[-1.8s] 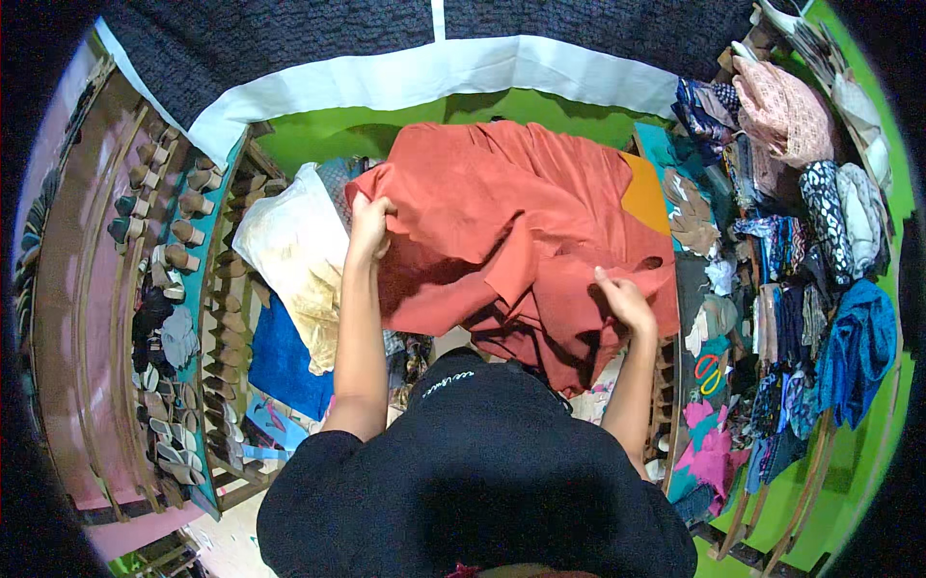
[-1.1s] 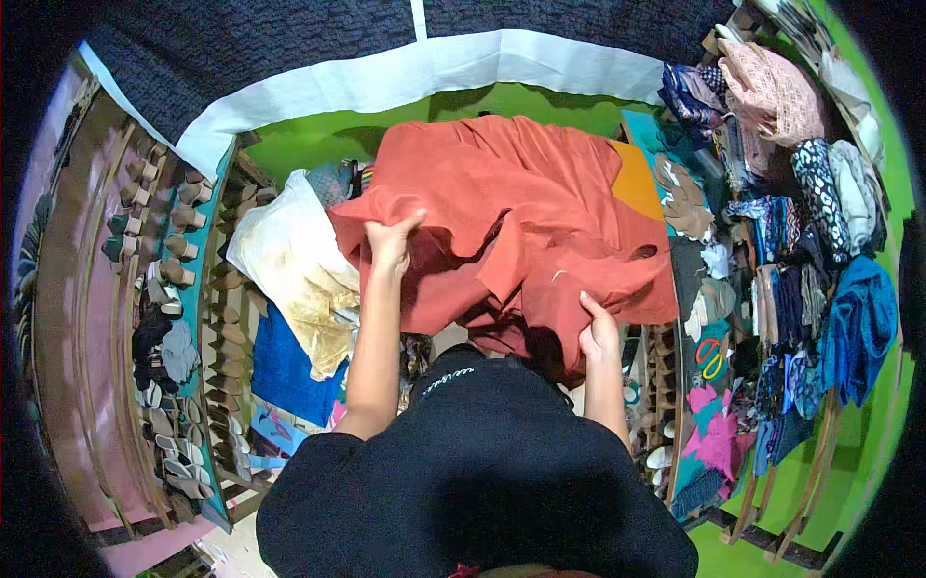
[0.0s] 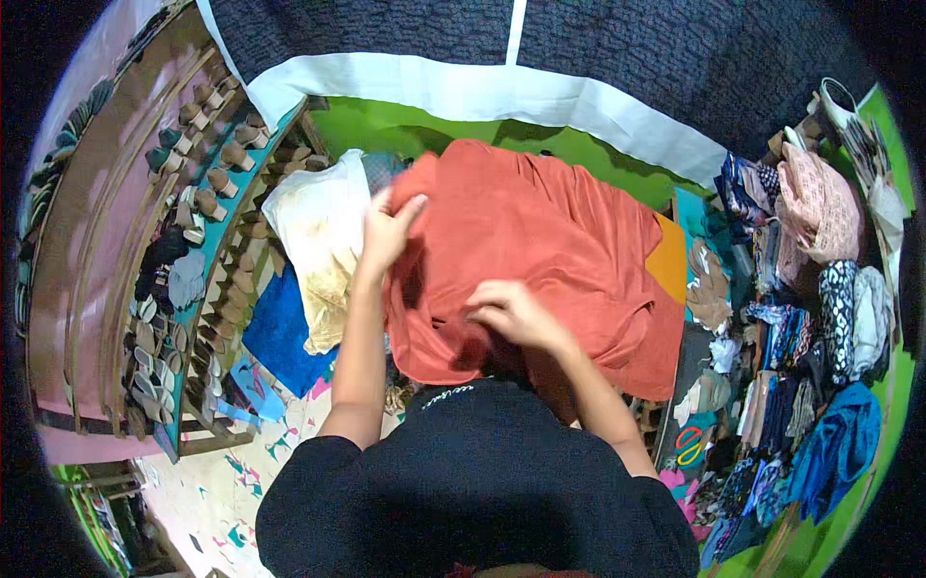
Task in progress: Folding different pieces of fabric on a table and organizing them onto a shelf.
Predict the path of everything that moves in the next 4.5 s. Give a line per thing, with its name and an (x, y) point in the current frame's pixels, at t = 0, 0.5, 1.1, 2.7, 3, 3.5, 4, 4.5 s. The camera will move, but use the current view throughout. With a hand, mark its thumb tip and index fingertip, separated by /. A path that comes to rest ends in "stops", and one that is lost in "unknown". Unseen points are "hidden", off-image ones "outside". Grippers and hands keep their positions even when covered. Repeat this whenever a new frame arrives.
rust-red fabric: (528, 260) (537, 270) (536, 271) (546, 185) (580, 215) (581, 238) (565, 222) (563, 242)
left hand: (419, 201)/(417, 195) (513, 249)/(518, 240) (497, 243)/(500, 235) (314, 113)/(315, 90) (388, 172)/(382, 173) (415, 193)/(425, 158) (315, 113)/(295, 107) (342, 164)/(344, 164)
right hand: (471, 321)/(467, 315) (509, 251)/(509, 242) (523, 230)/(524, 223) (699, 41)/(692, 43) (762, 122)/(758, 123) (757, 176)/(753, 180) (756, 173)/(751, 174) (758, 201)/(750, 206)

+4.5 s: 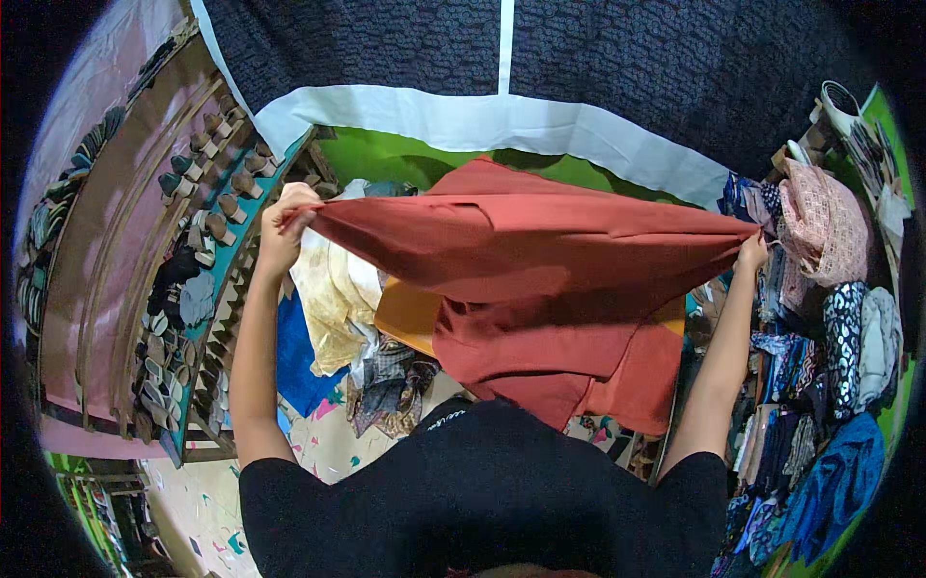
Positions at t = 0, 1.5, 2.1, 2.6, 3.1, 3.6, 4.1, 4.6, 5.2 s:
rust-red fabric: (538, 282) (525, 278) (585, 75) (569, 104) (579, 131) (537, 263) (595, 94) (587, 43) (583, 89)
left hand: (316, 212)/(320, 211) (487, 148)/(493, 145) outside (422, 26)/(412, 37) (370, 104)/(355, 104) (384, 253)/(378, 249) outside outside (348, 16)/(345, 12)
right hand: (760, 225)/(752, 230) (503, 247)/(492, 245) (618, 88)/(610, 95) (751, 130)/(745, 135) (800, 221)/(793, 209) (645, 342)/(657, 338) (761, 135)/(753, 135) (767, 109)/(762, 106) (801, 160)/(790, 143)

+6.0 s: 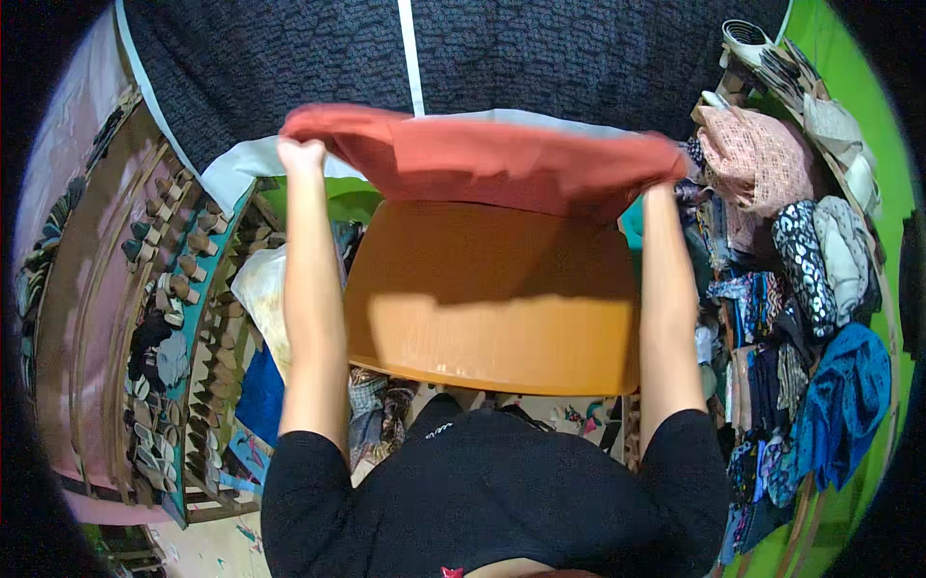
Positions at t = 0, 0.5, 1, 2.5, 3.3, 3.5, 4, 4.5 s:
rust-red fabric: (492, 163) (480, 323) (449, 430) (467, 439) (502, 293) (496, 293) (496, 299) (477, 348)
left hand: (329, 102)/(336, 91) (175, 273)/(179, 266) (238, 433)/(236, 445) (184, 330)/(186, 343) (375, 320)/(359, 309) (368, 342)/(355, 339) (367, 342)/(366, 341) (333, 419)/(331, 413)
right hand: (677, 182)/(682, 179) (738, 341)/(729, 343) (649, 472)/(641, 466) (720, 382)/(714, 375) (609, 358)/(639, 351) (604, 374)/(638, 376) (620, 372)/(628, 383) (611, 457)/(613, 451)

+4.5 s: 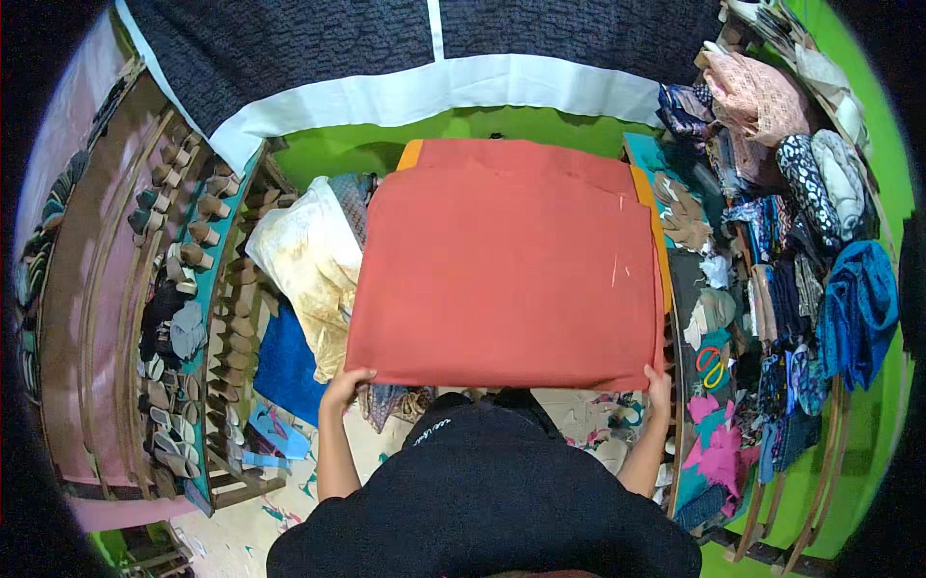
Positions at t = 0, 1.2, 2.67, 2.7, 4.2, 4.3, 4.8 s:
rust-red fabric: (509, 270) (508, 230) (517, 149) (523, 153) (514, 253) (514, 263) (516, 282)
left hand: (373, 370)/(369, 365) (384, 233)/(374, 234) (406, 74)/(373, 74) (407, 90)/(377, 89) (393, 348)/(389, 336) (394, 366)/(389, 353) (400, 410)/(394, 396)
right hand: (649, 365)/(648, 362) (587, 225)/(601, 197) (626, 80)/(643, 73) (621, 91)/(638, 83) (636, 327)/(643, 318) (637, 340)/(642, 331) (622, 387)/(628, 379)

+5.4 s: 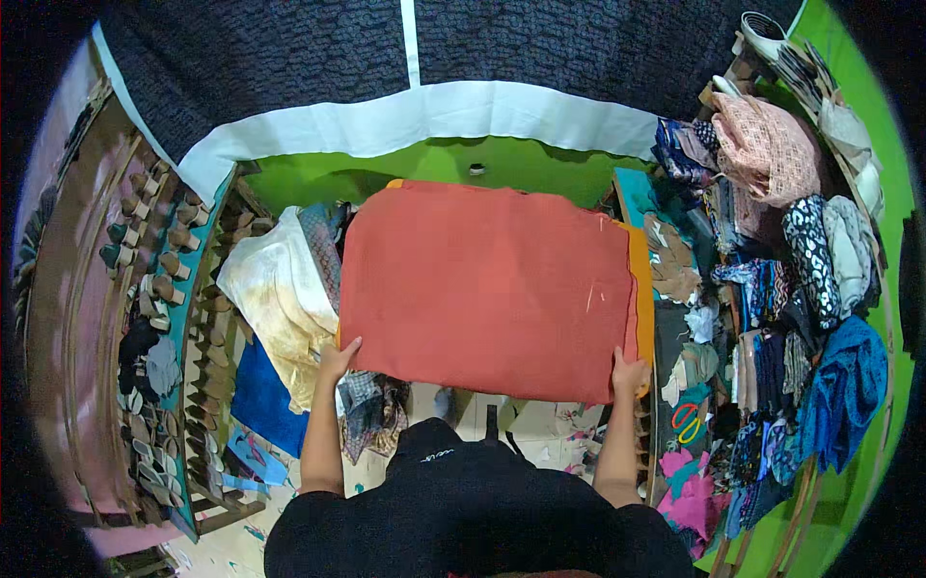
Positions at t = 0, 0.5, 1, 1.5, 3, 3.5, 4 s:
rust-red fabric: (488, 293) (488, 294) (491, 289) (475, 273) (487, 269) (488, 269) (480, 301)
left hand: (360, 339)/(346, 340) (369, 293)/(356, 284) (359, 289)/(344, 307) (345, 293)/(334, 301) (403, 262)/(382, 253) (360, 268)/(367, 256) (348, 381)/(351, 370)
right hand: (618, 351)/(644, 361) (623, 356)/(653, 369) (627, 346)/(639, 340) (616, 298)/(642, 296) (602, 288)/(611, 290) (633, 310)/(628, 301) (619, 401)/(610, 400)

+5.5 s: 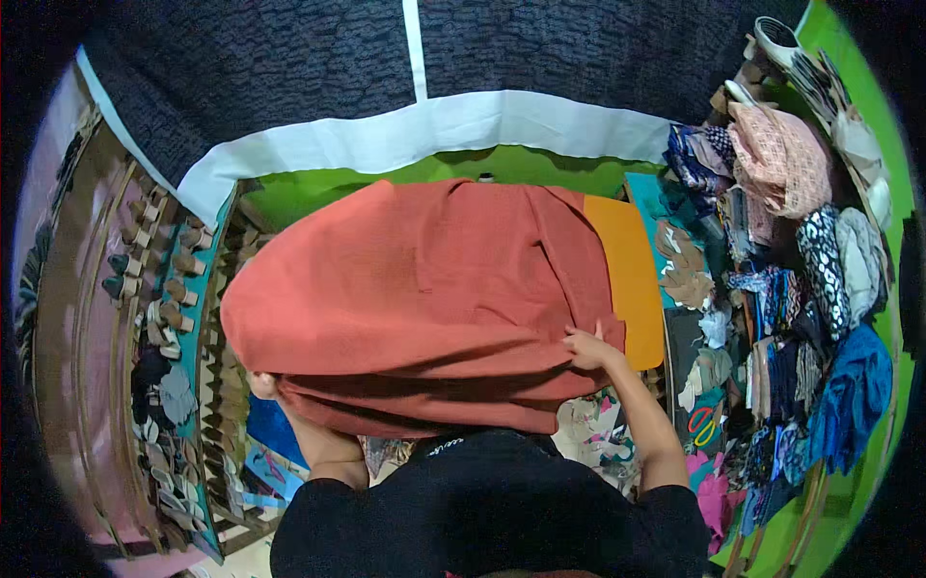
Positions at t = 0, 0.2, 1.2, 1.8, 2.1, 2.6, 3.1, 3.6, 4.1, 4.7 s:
rust-red fabric: (434, 311) (439, 308) (456, 271) (434, 258) (515, 205) (497, 279) (500, 295) (502, 312) (499, 305) (508, 341)
right hand: (568, 364)/(558, 343) (616, 336)/(611, 327) (519, 371)/(508, 337) (587, 345)/(586, 334) (650, 148)/(641, 137) (573, 209)/(594, 186) (612, 327)/(636, 332) (611, 395)/(606, 390) (576, 427)/(578, 421) (590, 446)/(583, 437)

